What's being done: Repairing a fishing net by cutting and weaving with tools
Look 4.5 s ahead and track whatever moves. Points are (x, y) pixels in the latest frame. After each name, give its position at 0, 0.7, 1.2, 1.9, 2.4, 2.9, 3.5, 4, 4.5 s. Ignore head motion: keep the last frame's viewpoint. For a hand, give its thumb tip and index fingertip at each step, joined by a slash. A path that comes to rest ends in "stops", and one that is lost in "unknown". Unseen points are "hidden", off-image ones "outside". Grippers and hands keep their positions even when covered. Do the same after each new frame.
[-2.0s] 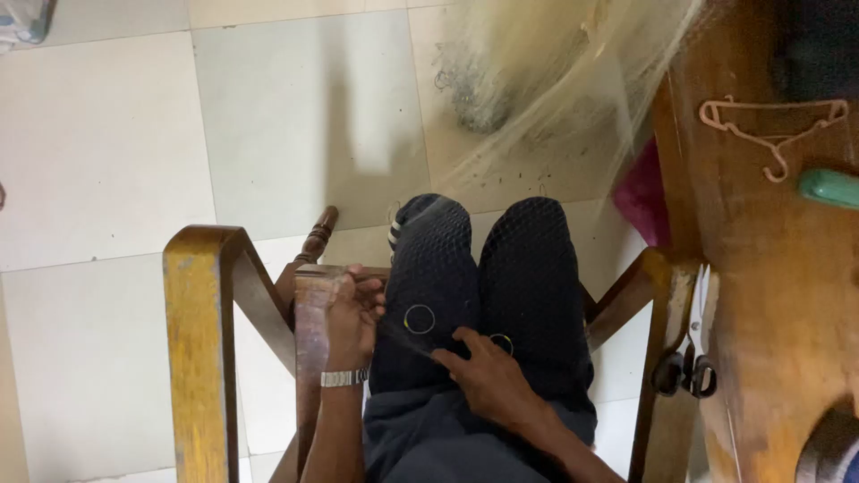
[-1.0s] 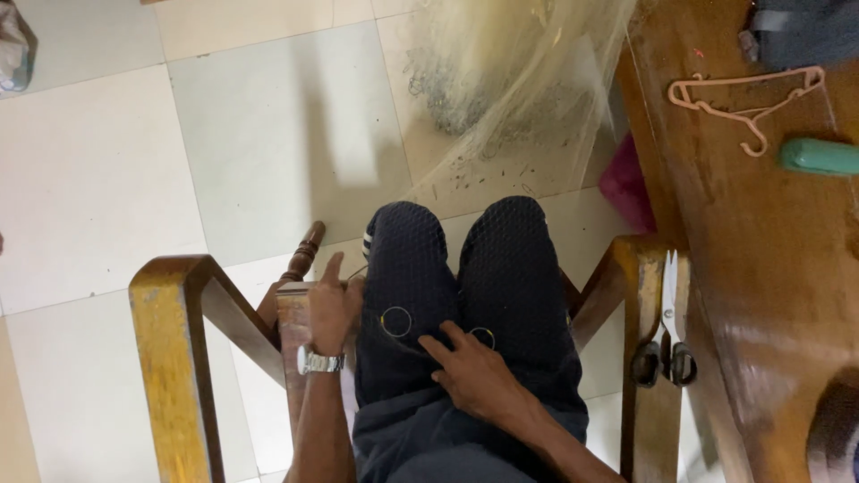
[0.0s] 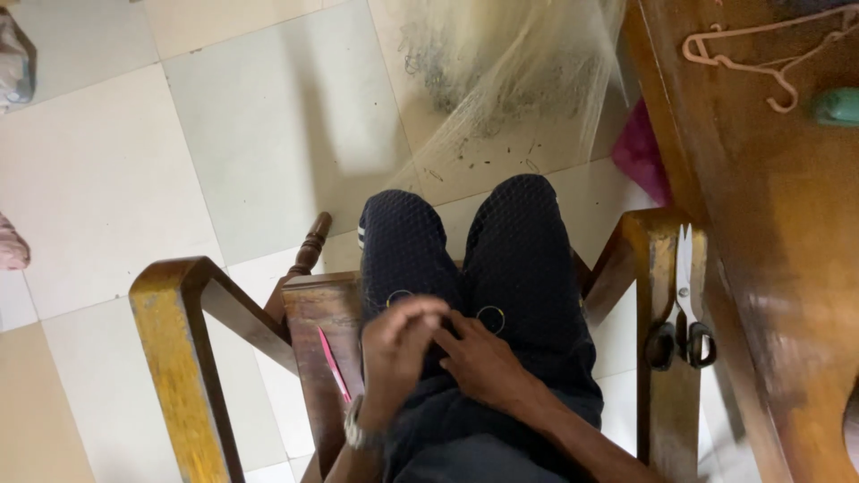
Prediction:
black-handled scissors: (683, 299) (683, 299) (690, 315) (567, 322) (547, 326) (519, 322) (506, 320) (504, 324) (493, 327)
translucent fishing net with rings: (490, 101) (533, 108) (497, 100) (526, 90) (527, 91) (514, 89) (511, 105) stops
left hand: (437, 318)/(449, 313) (447, 297)/(452, 286) (440, 298)/(446, 289) (451, 271)/(453, 259) (480, 245)/(480, 247) (464, 263)/(468, 265) (454, 274)/(456, 279) (462, 272)/(463, 271) (452, 267)/(456, 273)
right hand: (440, 358)/(429, 332) (766, 376)/(763, 359) (687, 370)/(708, 326) (576, 375)/(545, 331) (540, 367)/(532, 327) (514, 365)/(512, 322) (508, 346)/(494, 323) (505, 355)/(493, 335) (517, 336)/(476, 348)

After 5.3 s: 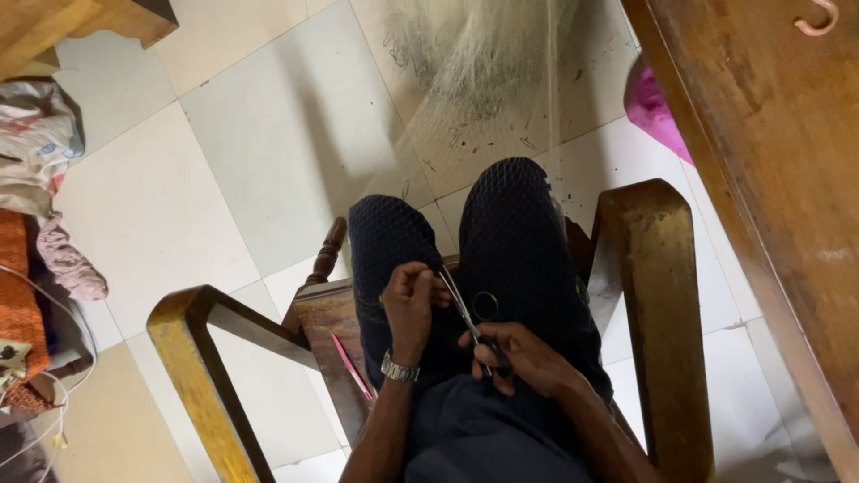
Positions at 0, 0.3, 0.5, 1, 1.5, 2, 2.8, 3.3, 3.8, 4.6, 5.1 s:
black-handled scissors: (474, 329) (477, 328) (481, 329) (481, 332) (468, 328) (467, 324) (468, 323) (476, 336) (471, 337) (459, 327) (454, 307)
right hand: (472, 344)/(461, 349) (477, 344)/(464, 348) (483, 348)/(469, 351) (481, 349)/(468, 351) (462, 347)/(464, 355) (469, 348)/(457, 339) (465, 333)/(463, 347) (493, 347)/(465, 356) (470, 357)/(458, 357) (454, 347)/(450, 351) (447, 329)/(449, 330)

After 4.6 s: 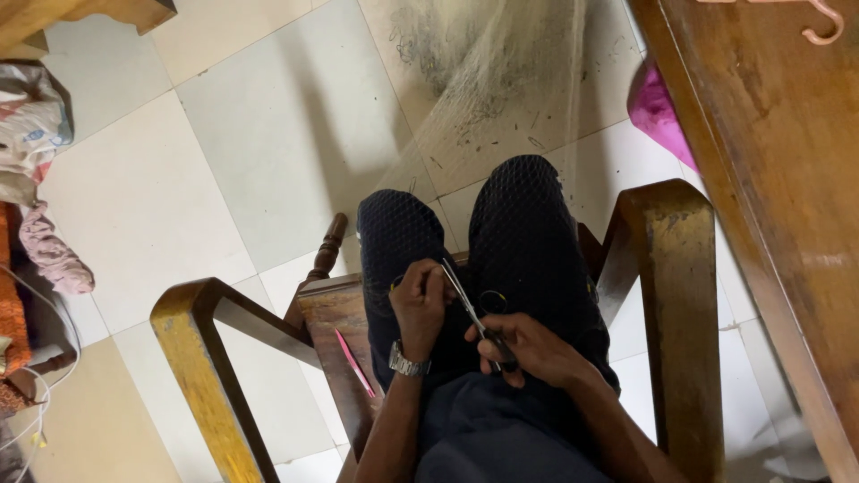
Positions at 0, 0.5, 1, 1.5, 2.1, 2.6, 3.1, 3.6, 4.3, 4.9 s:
black-handled scissors: (478, 322) (472, 302) (479, 312) (504, 335) (500, 326) (490, 322) (490, 323) (484, 323) (490, 320) (475, 324)
translucent fishing net with rings: (486, 94) (487, 92) (486, 91) (491, 91) (483, 95) (480, 96) (485, 94) (478, 94) (480, 93) (465, 97)
right hand: (474, 341)/(468, 346) (466, 323)/(466, 325) (473, 343)/(470, 332) (505, 386)/(496, 361) (495, 370)/(490, 348) (486, 362)/(478, 341) (486, 364)/(477, 343) (480, 355)/(477, 341) (489, 357)/(481, 342) (473, 361)/(471, 343)

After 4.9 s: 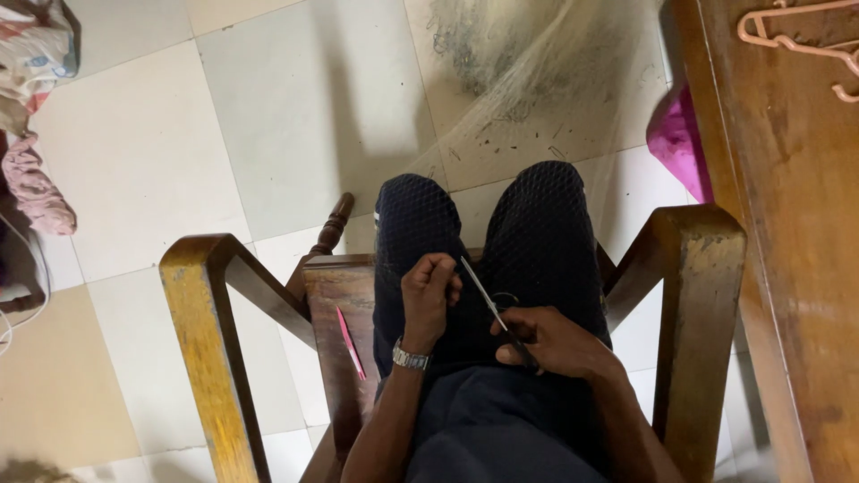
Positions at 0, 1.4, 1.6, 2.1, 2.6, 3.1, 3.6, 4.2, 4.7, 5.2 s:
black-handled scissors: (498, 317) (510, 276) (486, 315) (470, 347) (505, 331) (482, 302) (463, 291) (466, 282) (467, 272) (472, 297)
translucent fishing net with rings: (523, 91) (530, 87) (529, 87) (538, 87) (544, 67) (513, 49) (452, 76) (459, 84) (472, 82) (481, 82)
left hand: (449, 259)/(456, 267) (413, 321)/(409, 301) (399, 317)/(387, 297) (348, 309)/(350, 307) (420, 332)/(422, 314) (390, 317)/(391, 335) (340, 285)/(343, 277) (391, 264)/(399, 256) (416, 261)/(419, 250) (427, 261)/(431, 259)
right hand: (494, 353)/(490, 336) (489, 314)/(493, 275) (471, 339)/(470, 295) (471, 400)/(452, 345) (508, 388)/(482, 336) (467, 347)/(465, 306) (445, 343)/(447, 292) (451, 332)/(451, 291) (457, 323)/(450, 289) (464, 331)/(458, 306)

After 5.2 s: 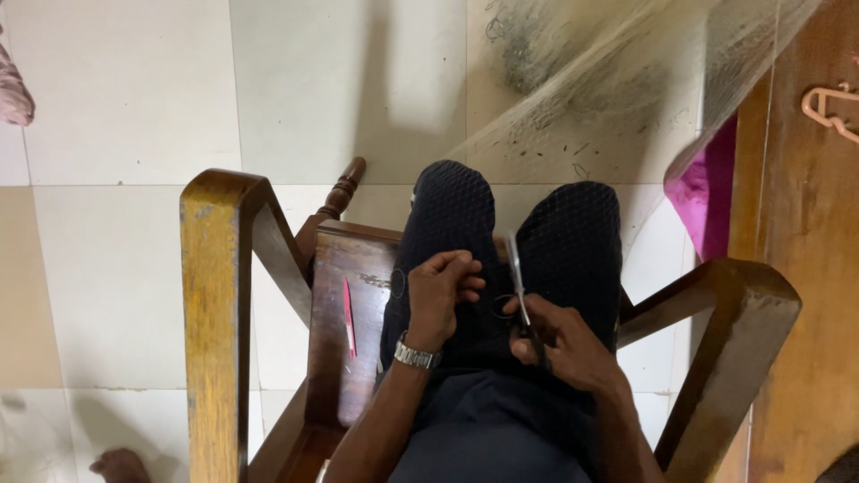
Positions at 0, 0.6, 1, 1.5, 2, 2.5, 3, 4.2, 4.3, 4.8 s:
black-handled scissors: (523, 309) (508, 296) (504, 284) (495, 281) (501, 279) (550, 330) (532, 312) (479, 274) (481, 275) (520, 293)
translucent fishing net with rings: (580, 87) (563, 82) (550, 83) (555, 87) (559, 84) (571, 88) (580, 88) (548, 79) stops
left hand: (469, 258)/(471, 256) (464, 263)/(473, 266) (461, 265)/(471, 270) (461, 265)/(472, 271) (461, 266)/(470, 271) (456, 252)/(460, 246) (461, 255)/(467, 256) (453, 262)/(461, 265) stops
right hand: (512, 343)/(505, 314) (524, 327)/(513, 308) (523, 309)/(516, 292) (505, 306)/(517, 306) (516, 303)/(529, 305) (560, 380)/(582, 361) (553, 347)/(519, 320) (479, 303)/(500, 298) (482, 302)/(498, 300) (521, 326)/(541, 321)

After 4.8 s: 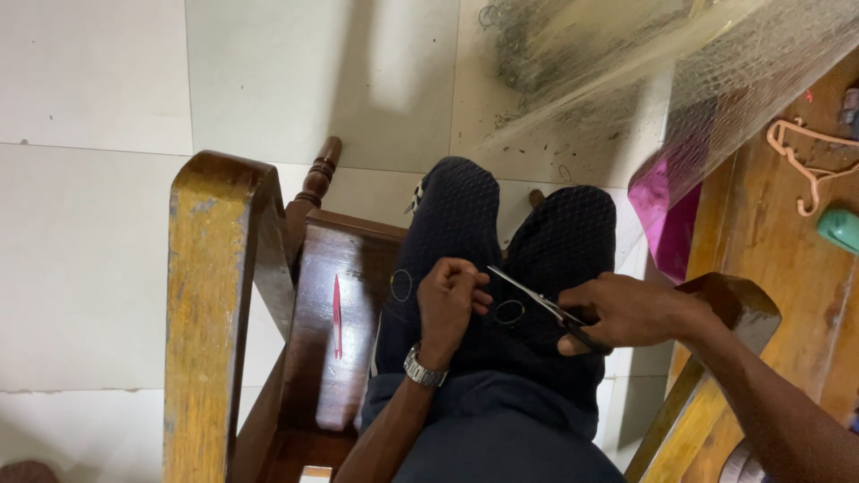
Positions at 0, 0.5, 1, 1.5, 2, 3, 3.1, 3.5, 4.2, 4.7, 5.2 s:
black-handled scissors: (548, 306) (529, 296) (527, 292) (522, 290) (508, 286) (516, 289) (517, 285) (537, 298) (517, 302) (508, 304) (509, 304)
left hand: (472, 270)/(475, 271) (469, 262)/(476, 266) (471, 265)/(468, 260) (466, 263)/(473, 263) (468, 267)/(475, 266) (484, 301)/(483, 298) (485, 306)/(484, 304) (435, 271)/(433, 264) (453, 246)/(450, 246) (459, 253)/(450, 241) (452, 247)/(450, 244)
right hand: (553, 340)/(567, 335) (534, 329)/(548, 326) (533, 328)/(549, 327) (523, 323)/(549, 321) (510, 318)/(534, 317) (516, 324)/(534, 326) (515, 323)/(528, 320) (536, 341)/(530, 334) (514, 353)/(504, 331) (508, 343)/(497, 335) (511, 341)/(497, 332)

